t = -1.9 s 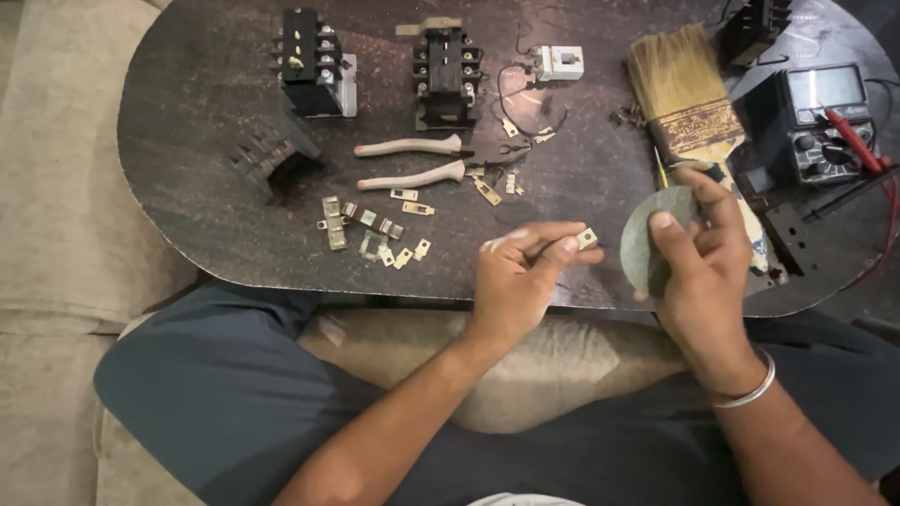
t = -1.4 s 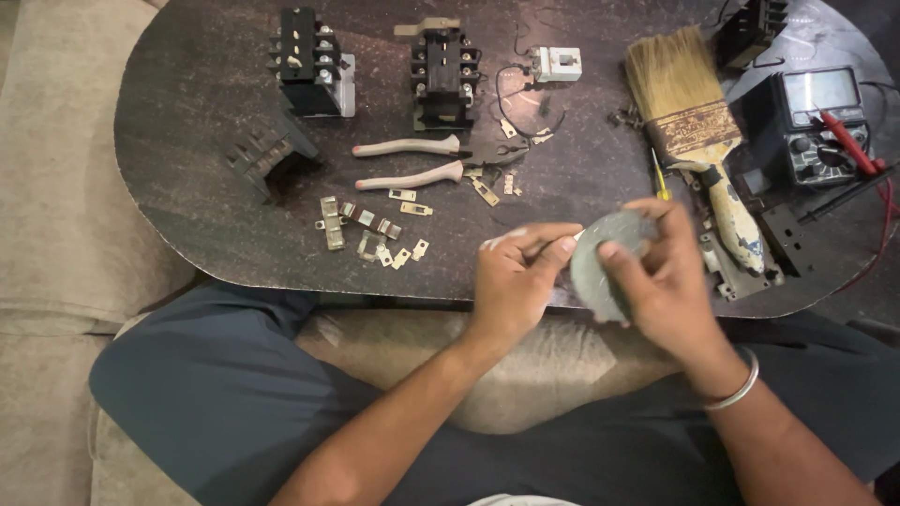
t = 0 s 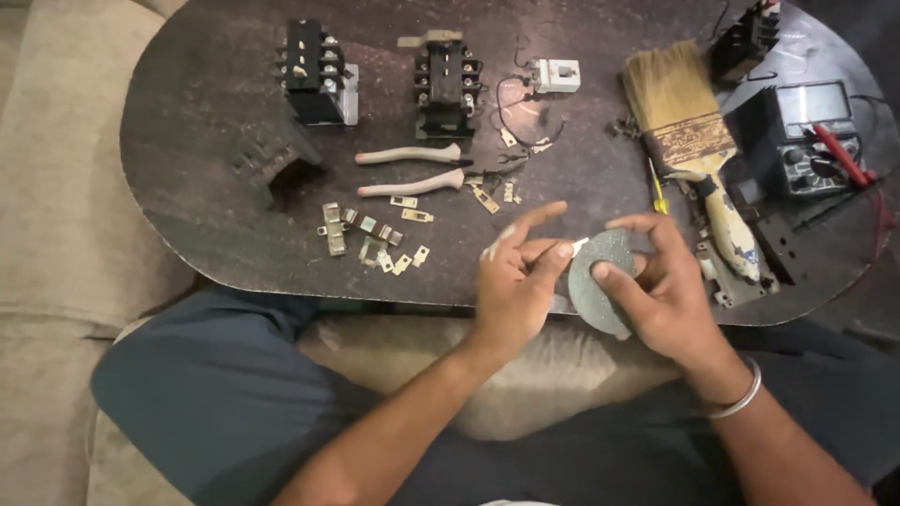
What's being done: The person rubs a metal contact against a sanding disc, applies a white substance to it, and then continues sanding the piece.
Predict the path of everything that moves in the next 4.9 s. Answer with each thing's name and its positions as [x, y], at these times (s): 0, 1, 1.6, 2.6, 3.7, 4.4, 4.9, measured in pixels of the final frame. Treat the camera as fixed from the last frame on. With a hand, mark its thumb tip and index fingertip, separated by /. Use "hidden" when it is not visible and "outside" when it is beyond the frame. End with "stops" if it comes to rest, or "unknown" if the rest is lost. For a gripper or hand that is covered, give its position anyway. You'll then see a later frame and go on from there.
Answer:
round gray sanding disc: [605, 281] [653, 239] [631, 293] [629, 295] [620, 300] [612, 300] [609, 297]
small flat metal contact: [579, 246] [583, 242] [587, 250] [605, 245] [595, 249] [583, 248] [588, 254]
left hand: [569, 245]/[564, 204] [562, 238]/[579, 225] [568, 242]/[583, 239] [598, 269]/[602, 234] [582, 262]/[580, 247] [572, 256]/[573, 259] [574, 253]/[586, 275]
right hand: [598, 271]/[612, 227] [665, 223]/[667, 204] [621, 254]/[605, 236] [624, 255]/[620, 235] [610, 252]/[604, 254] [596, 250]/[594, 255] [605, 252]/[605, 246]

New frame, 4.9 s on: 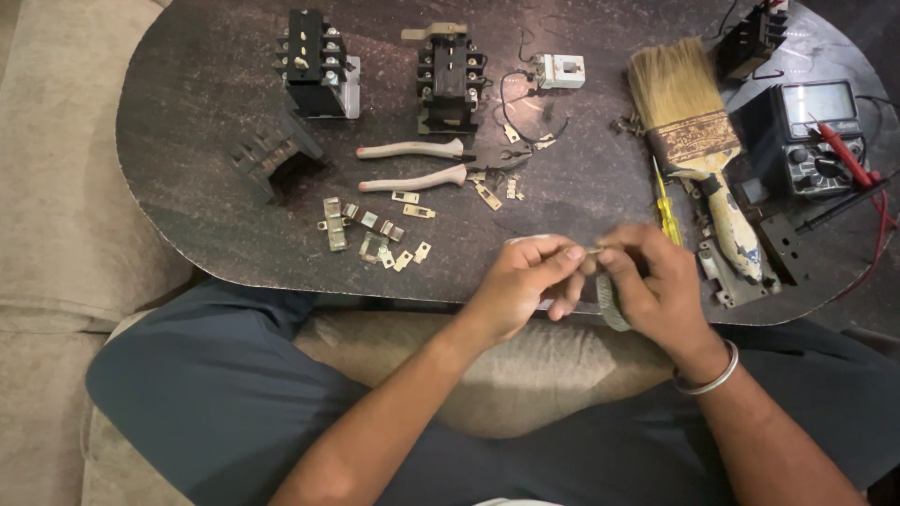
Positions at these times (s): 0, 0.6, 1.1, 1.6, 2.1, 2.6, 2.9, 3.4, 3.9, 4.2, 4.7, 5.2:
round gray sanding disc: [610, 295] [612, 272] [607, 260] [602, 253] [597, 269] [598, 265] [591, 269] [603, 258] [597, 274] [601, 274] [605, 270] [616, 256]
small flat metal contact: [591, 252] [567, 248] [569, 258] [567, 259] [563, 259] [561, 257] [554, 256] [563, 261] [561, 265] [562, 269] [565, 268] [570, 268]
left hand: [577, 250]/[588, 272] [553, 246]/[553, 264] [559, 255]/[548, 280] [556, 254]/[549, 275] [554, 250]/[542, 276] [550, 248]/[542, 272] [550, 245]/[536, 270] [556, 254]/[541, 278] [554, 253]/[536, 279] [555, 257]/[540, 281] stops
right hand: [608, 250]/[608, 243] [625, 232]/[620, 245] [608, 222]/[625, 219] [611, 207]/[634, 209] [602, 228]/[624, 227] [601, 225]/[621, 222] [595, 229]/[613, 226] [608, 216]/[627, 217] [599, 235]/[618, 234] [602, 231]/[620, 231] [610, 225]/[626, 232] [628, 215]/[643, 217]

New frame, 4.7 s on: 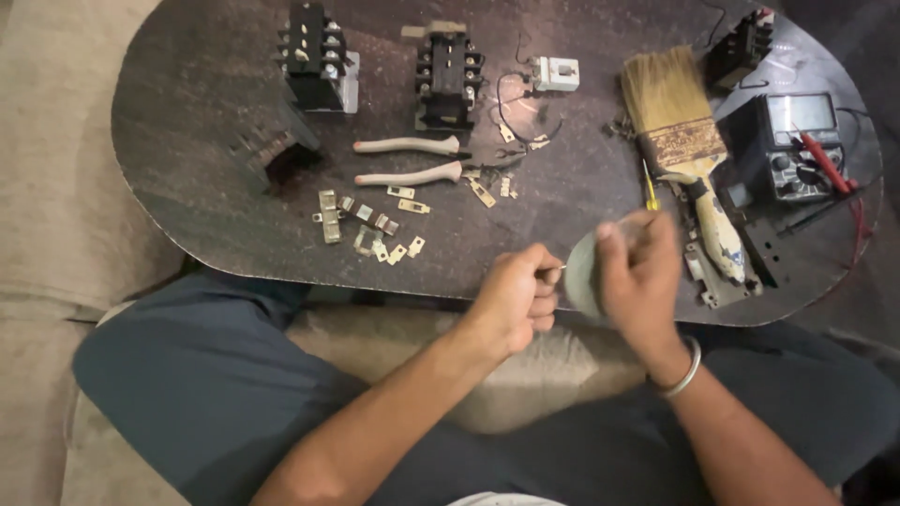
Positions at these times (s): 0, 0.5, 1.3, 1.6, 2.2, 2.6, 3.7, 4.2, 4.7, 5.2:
round gray sanding disc: [600, 268] [611, 255] [638, 235] [638, 229] [660, 222] [655, 233] [630, 249] [615, 254] [618, 251] [625, 244]
small flat metal contact: [561, 266] [566, 266] [574, 257] [571, 249] [591, 243] [597, 258] hidden [566, 248] [568, 245] [580, 261]
left hand: [554, 255]/[537, 278] [555, 258]/[538, 280] [561, 254]/[546, 277] [557, 247]/[549, 269] [580, 254]/[578, 267] [590, 275]/[575, 266] [577, 286]/[576, 283] [552, 270]/[556, 260] [546, 271]/[563, 258] [565, 283]/[575, 275]
right hand: [606, 224]/[622, 232] [624, 215]/[638, 217] [645, 208]/[658, 199] [656, 211]/[659, 199] [684, 212]/[679, 189] [653, 240]/[665, 233] [626, 259]/[635, 199] [612, 262]/[626, 206] [614, 259]/[631, 202] [619, 250]/[632, 195]

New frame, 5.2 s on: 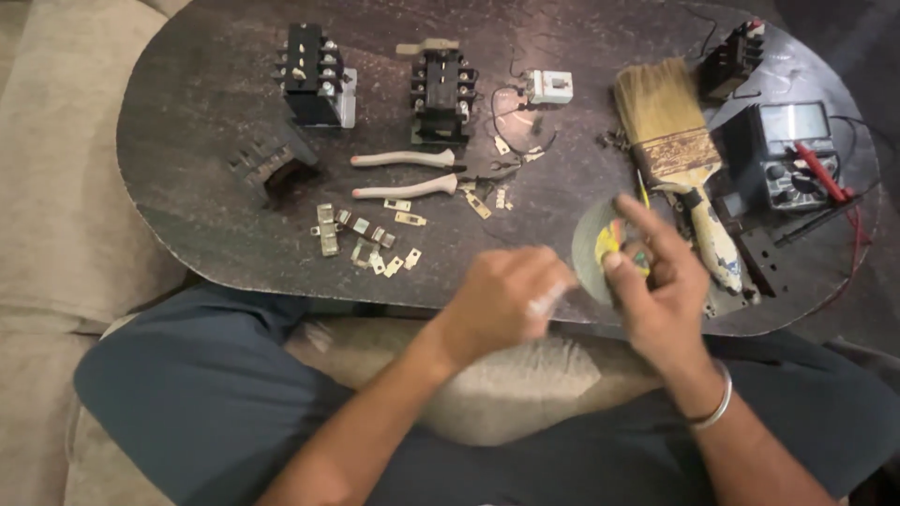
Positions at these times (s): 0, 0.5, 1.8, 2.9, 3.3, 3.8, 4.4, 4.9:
round gray sanding disc: [617, 253] [620, 249] [658, 247] [619, 287] [627, 273] [671, 293] [621, 347] [615, 331]
small flat metal contact: [573, 270] [585, 285] [593, 295] [579, 282] [592, 305] [607, 328] [591, 294] [602, 274]
left hand: [558, 291]/[567, 283] [571, 300]/[575, 294] [584, 307]/[568, 294] [571, 287]/[587, 299] [581, 308]/[593, 306] [596, 317]/[607, 325] [590, 293]/[596, 298] [595, 288]/[582, 258]
right hand: [612, 258]/[624, 204] [613, 249]/[624, 196] [667, 249]/[669, 214] [622, 280]/[621, 218] [636, 275]/[630, 222] [698, 299]/[686, 283] [606, 300]/[613, 288] [617, 281]/[627, 277]

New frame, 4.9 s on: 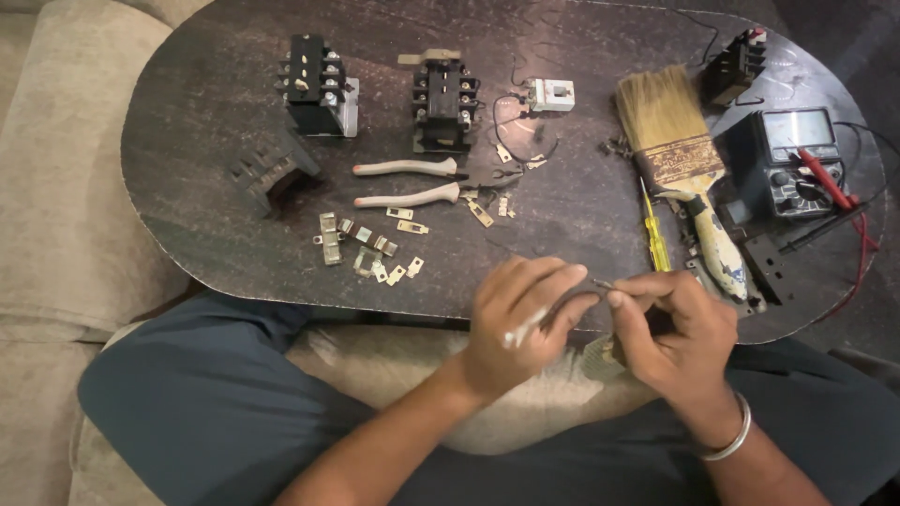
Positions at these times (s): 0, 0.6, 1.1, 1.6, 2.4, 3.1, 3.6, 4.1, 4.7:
round gray sanding disc: [616, 342] [626, 337] [627, 288] [597, 298] [591, 291] [588, 310] [658, 242] [630, 304] [623, 313]
small flat metal contact: [602, 284] [577, 280] [576, 287] [563, 275] hidden hidden [601, 294] [591, 288] [586, 285]
left hand: [594, 298]/[580, 269] [579, 288]/[578, 262] [569, 289]/[581, 273] [547, 279]/[568, 270] [554, 298]/[563, 275] [564, 281]/[574, 270] [575, 296]/[601, 290] [560, 298]/[589, 286] [552, 291]/[582, 274]
right hand: [617, 291]/[628, 286] [648, 271]/[636, 296] [650, 263]/[635, 269] [597, 275]/[590, 236] [604, 262]/[603, 230] [591, 279]/[588, 247] [674, 214]/[661, 190] [617, 305]/[640, 235] [609, 307]/[631, 244]

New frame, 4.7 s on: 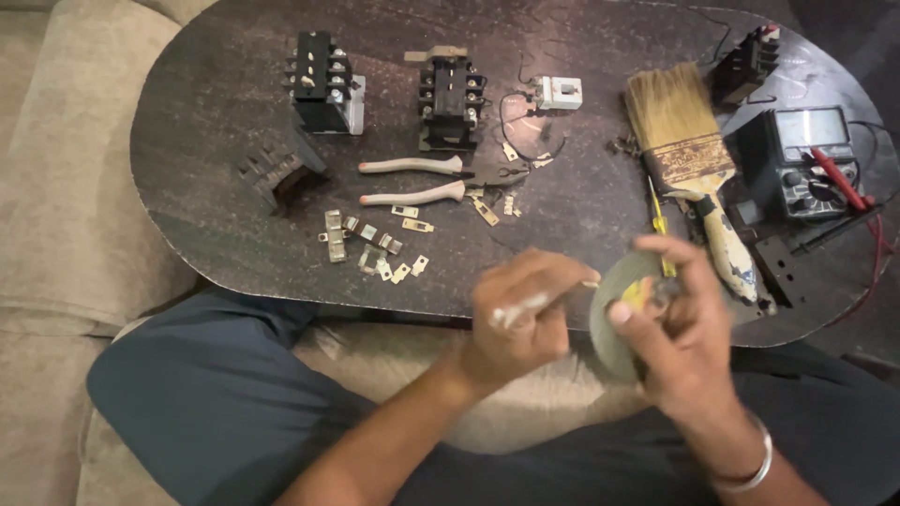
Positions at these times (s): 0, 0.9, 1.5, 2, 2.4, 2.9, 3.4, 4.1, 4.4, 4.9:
round gray sanding disc: [630, 312] [633, 299] [627, 297] [632, 295] [609, 318] [607, 319] [610, 313] [627, 285] [634, 285] [616, 318]
right hand: [615, 305]/[639, 242] [622, 289]/[653, 231] [617, 291]/[632, 231] [619, 290]/[638, 215] [593, 318]/[616, 237] [591, 318]/[618, 240] [595, 307]/[614, 227] [616, 290]/[636, 211] [623, 285]/[645, 207] [601, 324]/[611, 239]

